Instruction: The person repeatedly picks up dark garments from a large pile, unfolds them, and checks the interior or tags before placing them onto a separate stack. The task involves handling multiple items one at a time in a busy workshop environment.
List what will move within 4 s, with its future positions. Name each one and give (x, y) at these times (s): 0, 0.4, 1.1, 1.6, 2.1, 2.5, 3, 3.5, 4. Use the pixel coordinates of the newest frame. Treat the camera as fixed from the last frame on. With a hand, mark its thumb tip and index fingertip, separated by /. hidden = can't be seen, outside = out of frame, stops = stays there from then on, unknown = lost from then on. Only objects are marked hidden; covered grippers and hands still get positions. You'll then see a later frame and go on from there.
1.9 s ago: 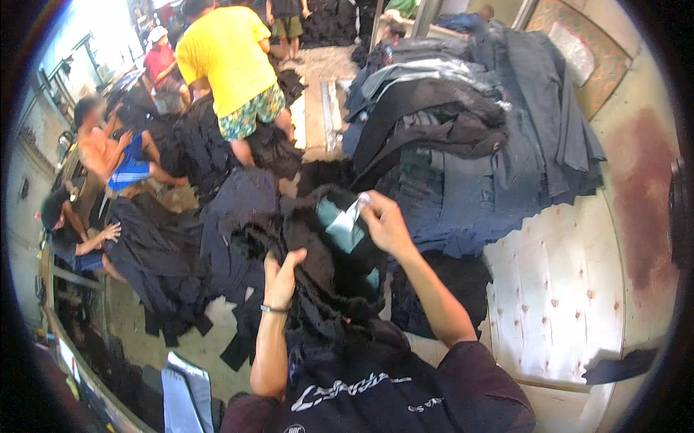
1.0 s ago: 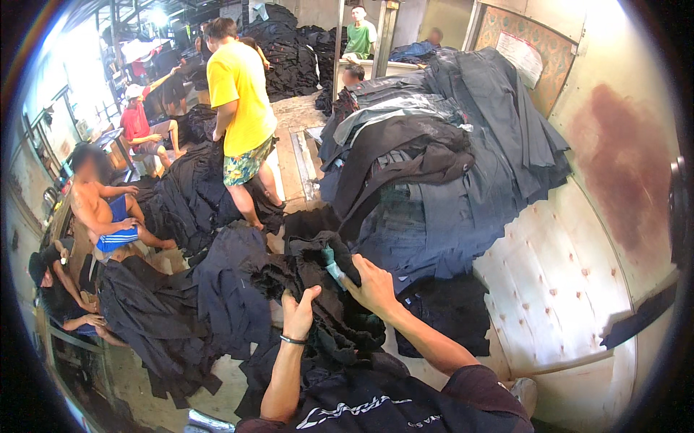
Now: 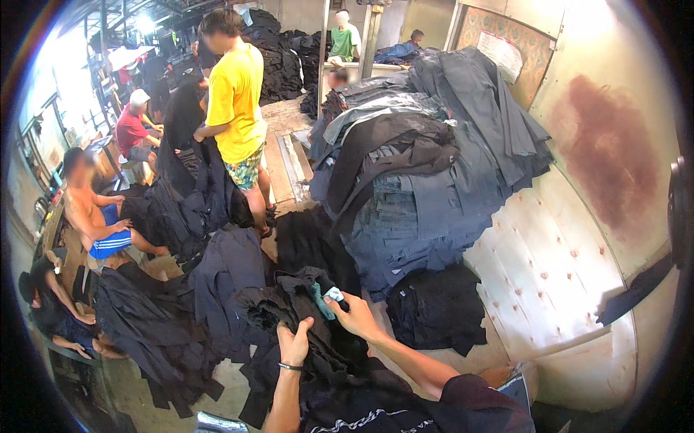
black pants with teal lining: (331, 319) (357, 294) (375, 279) (392, 272) (373, 290) (348, 307) (319, 189) (320, 238) (297, 258)
black pants with teal lining: (293, 305) (308, 303) (333, 299) (331, 289) (312, 319) (282, 344) (287, 356) (289, 334) (274, 324)
black pants with teal lining: (264, 309) (280, 309) (307, 309) (294, 288) (265, 309) (237, 347) (244, 376) (239, 351) (242, 324)
left hand: (309, 318)/(301, 314) (349, 303)/(341, 298) (360, 293)/(342, 304) (343, 294)/(325, 287) (309, 329)/(305, 317) (276, 355)/(265, 346) (277, 365)/(264, 367) (270, 340)/(259, 341) (268, 323)/(279, 319)
right hand: (328, 300)/(332, 296) (361, 295)/(365, 291) (383, 284)/(387, 274) (400, 241)/(402, 234) (401, 260)/(405, 251) (371, 296)/(367, 287) (315, 148)/(312, 142) (317, 296)/(313, 287) (290, 342)/(277, 309)

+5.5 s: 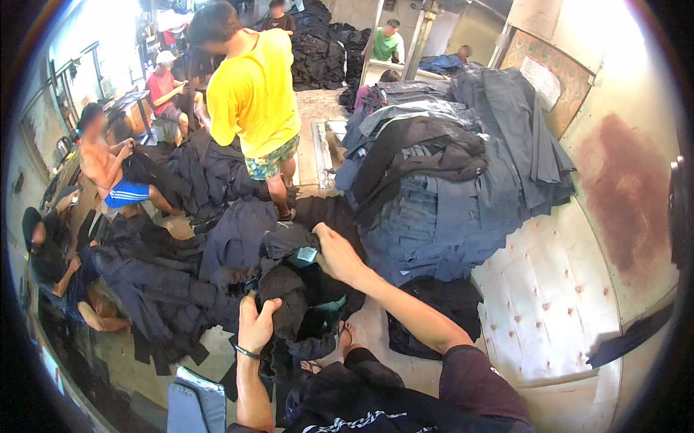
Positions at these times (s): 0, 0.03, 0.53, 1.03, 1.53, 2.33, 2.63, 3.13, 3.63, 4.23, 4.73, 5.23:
black pants with teal lining: (304, 284) (304, 285) (316, 299) (326, 269) (326, 243) (323, 210) (323, 210) (323, 210) (323, 210) (323, 210) hidden hidden
black pants with teal lining: (258, 298) (257, 296) (263, 304) (272, 359) (276, 358) (308, 272) (301, 272) (281, 287) (292, 304) (322, 165) (325, 246) (325, 246)
left hand: (278, 300)/(270, 296) (278, 299)/(270, 295) (282, 310)/(274, 310) (268, 341)/(258, 341) (261, 335)/(255, 342) (281, 224)/(274, 223) (265, 223)/(261, 223) (215, 253)/(213, 250) (269, 298)/(265, 290) (291, 367)/(292, 374) (298, 374)/(301, 382) (295, 329)/(292, 332)
right hand: (319, 252)/(316, 230) (319, 252)/(316, 231) (316, 262)/(318, 254) (322, 213)/(317, 207) (339, 198)/(329, 186) (336, 213)/(332, 203) (312, 227)/(309, 209) (271, 241)/(280, 238) (292, 296)/(297, 293) (328, 103)/(322, 96) (341, 318)/(336, 312) (418, 155)/(421, 152)

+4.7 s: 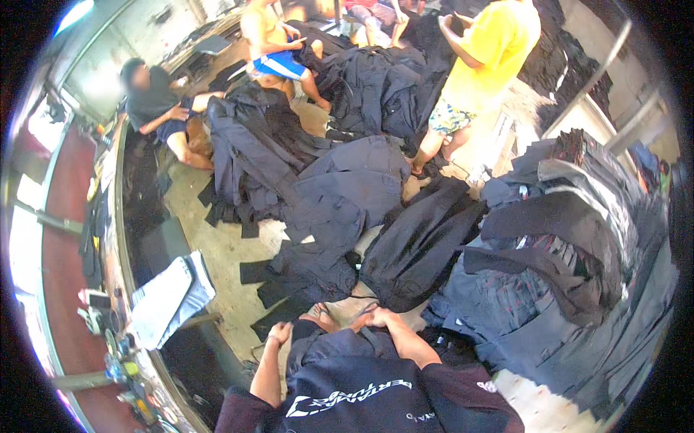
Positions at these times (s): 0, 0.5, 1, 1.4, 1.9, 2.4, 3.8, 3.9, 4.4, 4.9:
black pants with teal lining: (548, 247) (548, 247) (544, 233) (564, 247) (300, 332) (293, 308) (259, 310) (256, 312) (263, 332) (276, 314)
black pants: hidden hidden hidden hidden hidden (259, 294) (256, 341) (253, 340) (261, 351) hidden
left hand: (290, 322)/(288, 327) (321, 294)/(318, 292) (325, 299)/(320, 300) (328, 312)/(323, 307) (242, 297)/(283, 295) (252, 319)/(277, 307) (200, 297)/(204, 285) (195, 294)/(199, 281) (209, 305)/(211, 293) (274, 342)/(254, 311)
right hand: (363, 318)/(367, 309) (558, 266)/(564, 263) (606, 294)/(598, 291) (632, 279)/(636, 284) (289, 404)/(281, 380) (267, 347)/(277, 328) (282, 331)/(284, 318) (279, 330)/(283, 319) (263, 320)/(274, 314) (271, 318)/(275, 310)

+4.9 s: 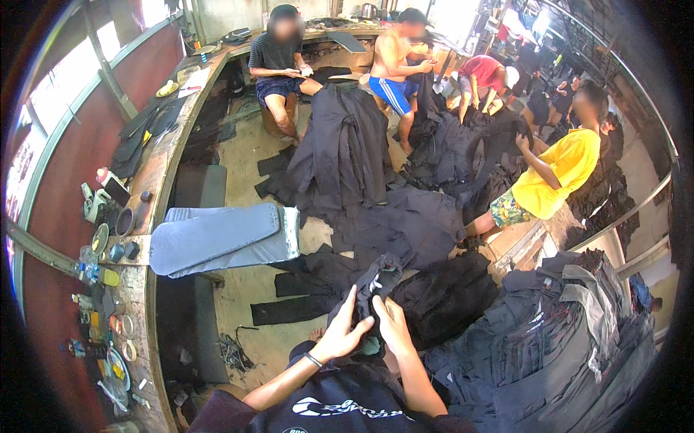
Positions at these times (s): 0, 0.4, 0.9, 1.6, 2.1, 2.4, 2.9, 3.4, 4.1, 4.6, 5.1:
black pants with teal lining: (374, 298) (427, 298) (498, 286) (479, 292) (490, 286) (490, 286) (490, 286) hidden hidden hidden hidden
black pants: hidden hidden hidden hidden (380, 322) (408, 294) (554, 247) (439, 300) stops
left hand: (371, 321)/(355, 287) (408, 295)/(405, 276) (507, 244)/(508, 219) (285, 368)/(276, 363) (351, 298)/(353, 283) (389, 270)/(389, 226) (304, 345)/(292, 344) (340, 316)/(330, 314) (326, 301)/(321, 302) (226, 245)/(208, 230) (212, 236)/(198, 225)
right hand: (377, 298)/(371, 294) (417, 311)/(419, 286) (528, 282)/(533, 265) (474, 305)/(475, 298) (392, 340)/(397, 321) (438, 310)/(443, 296) (585, 249)/(588, 235) (396, 343)/(397, 337) (425, 307)/(425, 305) (360, 323)/(361, 320) (380, 351)/(382, 349)

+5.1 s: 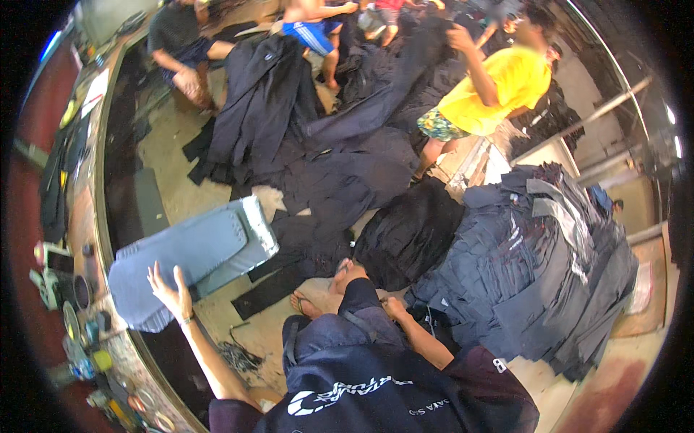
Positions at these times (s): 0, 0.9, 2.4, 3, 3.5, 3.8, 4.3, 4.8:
left hand: (174, 265)/(153, 260) (547, 358)/(592, 347) (369, 230)/(357, 234) (392, 186)/(382, 188) (467, 173)/(461, 175) (499, 172)/(493, 172) (495, 161)/(490, 159) (500, 143)/(494, 143)
right hand: (380, 303)/(379, 300) (408, 336)/(408, 334) (507, 261)/(511, 257) (531, 248)/(533, 252) (553, 210)/(549, 215) (533, 161)/(533, 162) (532, 165)/(528, 174) (533, 151)/(531, 158)

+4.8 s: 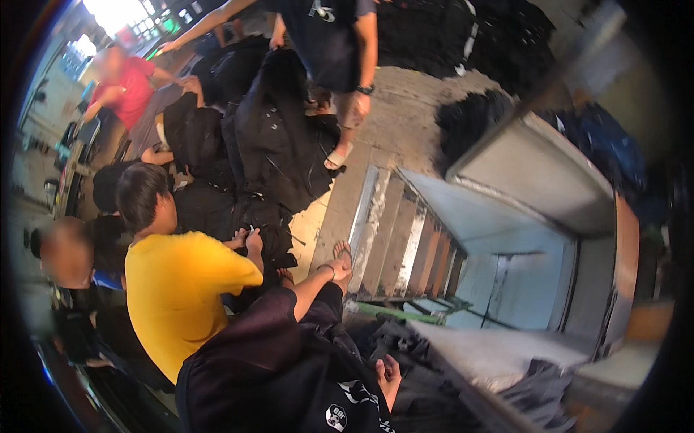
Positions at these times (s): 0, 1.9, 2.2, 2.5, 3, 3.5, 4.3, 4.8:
tied bundle of black pants: (280, 130) (260, 168) (296, 191) (355, 208) (372, 347) outside outside outside
left hand: (352, 274)/(345, 272) (241, 177)/(241, 181) (315, 235)/(319, 241) (387, 238)/(390, 244) (418, 330)/(421, 334) outside outside outside
right hand: (378, 361)/(386, 357) (255, 154)/(258, 149) (272, 177)/(264, 165) (368, 201)/(342, 200) (365, 385)/(353, 387) unknown

